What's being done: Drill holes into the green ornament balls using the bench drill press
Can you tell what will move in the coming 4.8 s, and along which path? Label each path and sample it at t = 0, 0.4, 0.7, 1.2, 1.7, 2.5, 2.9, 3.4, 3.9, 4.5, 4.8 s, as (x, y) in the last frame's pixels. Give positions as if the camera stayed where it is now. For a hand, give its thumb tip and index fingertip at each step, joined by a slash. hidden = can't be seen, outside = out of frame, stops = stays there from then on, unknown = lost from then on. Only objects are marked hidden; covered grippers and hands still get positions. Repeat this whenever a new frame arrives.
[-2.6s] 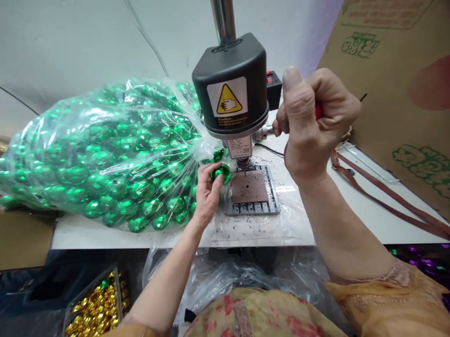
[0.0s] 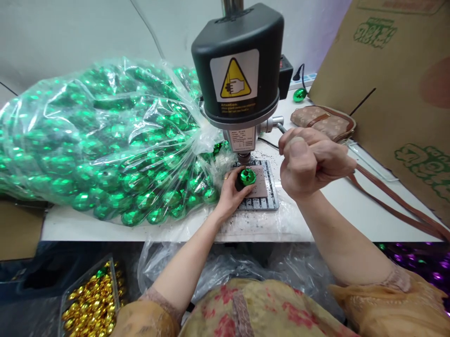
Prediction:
drill press lever with red grip: (304, 153) (305, 152) (329, 103) (329, 106) (329, 107) (331, 106) (329, 106) (330, 107) (332, 107) (330, 105) (324, 128)
green ornament ball: (247, 177) (247, 177) (245, 178) (254, 257) hidden hidden hidden hidden hidden hidden hidden
green ornament ball: hidden hidden hidden hidden hidden (217, 147) (231, 179) (235, 174) (241, 176) (246, 176) (246, 177)
left hand: (255, 184)/(246, 166) (254, 184)/(245, 167) (253, 184)/(241, 168) (265, 272)/(270, 254) (218, 156)/(223, 150) (219, 161)/(224, 150) (224, 173)/(228, 166) (240, 178)/(232, 167) (244, 182)/(243, 166) (253, 184)/(243, 167) (254, 184)/(244, 167)
right hand: (292, 144)/(303, 169) (294, 138)/(306, 166) (305, 51)/(316, 113) (313, 48)/(318, 111) (314, 52)/(313, 114) (314, 55)/(309, 116) (320, 48)/(312, 113) (324, 55)/(313, 115) (322, 56)/(313, 114) (317, 56)/(314, 115) (311, 81)/(311, 135)

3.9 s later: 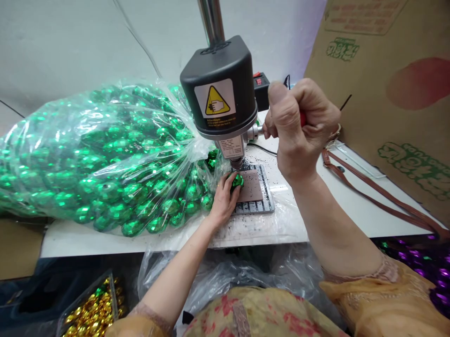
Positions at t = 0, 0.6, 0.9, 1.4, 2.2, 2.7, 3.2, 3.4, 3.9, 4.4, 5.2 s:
drill press lever with red grip: (295, 120) (294, 118) (293, 136) (287, 149) (283, 160) (292, 118) stops
green ornament ball: (236, 182) (242, 182) (242, 182) (241, 182) (242, 182) (244, 205) hidden hidden hidden hidden hidden
green ornament ball: hidden hidden hidden hidden hidden hidden hidden hidden (214, 161) (231, 190) (237, 182)
left hand: (239, 187)/(237, 172) (249, 188)/(238, 173) (249, 189)/(239, 172) (249, 188)/(239, 173) (249, 189)/(239, 173) (255, 214)/(243, 196) (232, 209)/(240, 201) (216, 166)/(221, 163) (219, 168)/(217, 155) (238, 192)/(229, 183) (242, 186)/(233, 171)
right hand: (276, 85)/(285, 125) (273, 84)/(286, 125) (274, 101)/(286, 142) (273, 130)/(287, 161) (270, 156)/(287, 175) (267, 77)/(289, 120) (267, 81)/(290, 121) (271, 76)/(290, 121) (269, 78)/(284, 121) (272, 82)/(286, 122) (275, 88)/(286, 127)

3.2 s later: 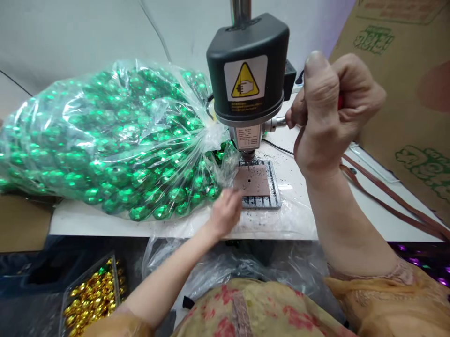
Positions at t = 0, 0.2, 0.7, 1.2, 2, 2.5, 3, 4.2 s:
drill press lever with red grip: (328, 105) (327, 105) (329, 104) (329, 105) (332, 103) (332, 102) (322, 134) (304, 153)
green ornament ball: hidden hidden (222, 153) (238, 183) (244, 175) (248, 176) stops
left hand: (238, 202)/(247, 194) (223, 159)/(229, 155) (226, 160)/(226, 147) (245, 185)/(236, 176) (249, 180)/(240, 164) (254, 182)/(244, 166) stops
right hand: (311, 56)/(320, 109) (312, 53)/(320, 109) (312, 54)/(314, 109) (315, 59)/(315, 110) (319, 66)/(316, 115) (312, 66)/(313, 114) (300, 105)/(318, 144) (287, 146)/(304, 169)

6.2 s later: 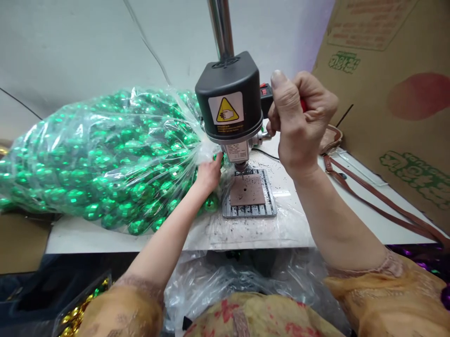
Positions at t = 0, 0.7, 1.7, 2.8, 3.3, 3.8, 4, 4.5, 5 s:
drill press lever with red grip: (296, 109) (297, 107) (295, 150) (289, 162) (290, 164) (297, 123) stops
green ornament ball: hidden (238, 183) (245, 185) (246, 185) (245, 185) (253, 264) (248, 255) hidden hidden
left hand: (217, 170)/(221, 159) (238, 184)/(233, 175) (250, 191)/(242, 177) (250, 190)/(242, 177) (250, 190)/(242, 177) (261, 279)/(258, 262) (244, 245)/(247, 233) unknown
right hand: (273, 70)/(287, 116) (277, 71)/(287, 116) (276, 123)/(291, 155) (273, 153)/(290, 173) (274, 149)/(291, 172) (275, 91)/(291, 128) (276, 89)/(292, 127) (279, 91)/(288, 130) (278, 92)/(285, 131)

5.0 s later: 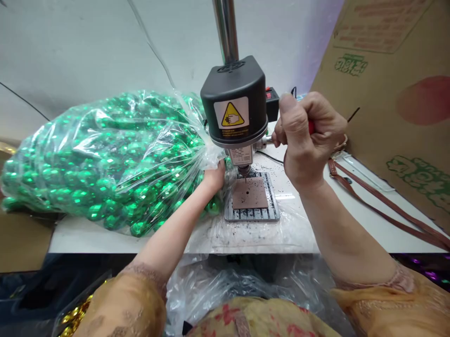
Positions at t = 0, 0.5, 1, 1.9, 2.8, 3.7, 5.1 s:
drill press lever with red grip: (302, 129) (302, 129) (303, 129) (300, 157) (293, 167) (303, 135) (304, 135)
green ornament ball: hidden (236, 195) (240, 187) (247, 188) (248, 188) (252, 227) hidden
right hand: (285, 98)/(290, 136) (285, 98)/(292, 135) (286, 98)/(294, 135) (284, 134)/(297, 164) (278, 157)/(297, 179) (282, 101)/(296, 141) (282, 110)/(295, 141)

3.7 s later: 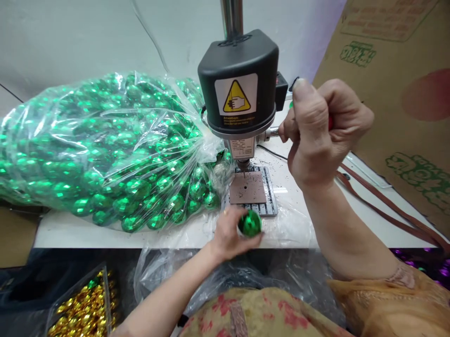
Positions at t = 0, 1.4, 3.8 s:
drill press lever with red grip: (319, 124) (321, 124) (283, 63)
left hand: (260, 228)/(249, 211) (219, 164)/(223, 156) (305, 270)/(313, 271)
right hand: (298, 80)/(309, 131) (300, 90)/(308, 132) (265, 17)/(258, 59)

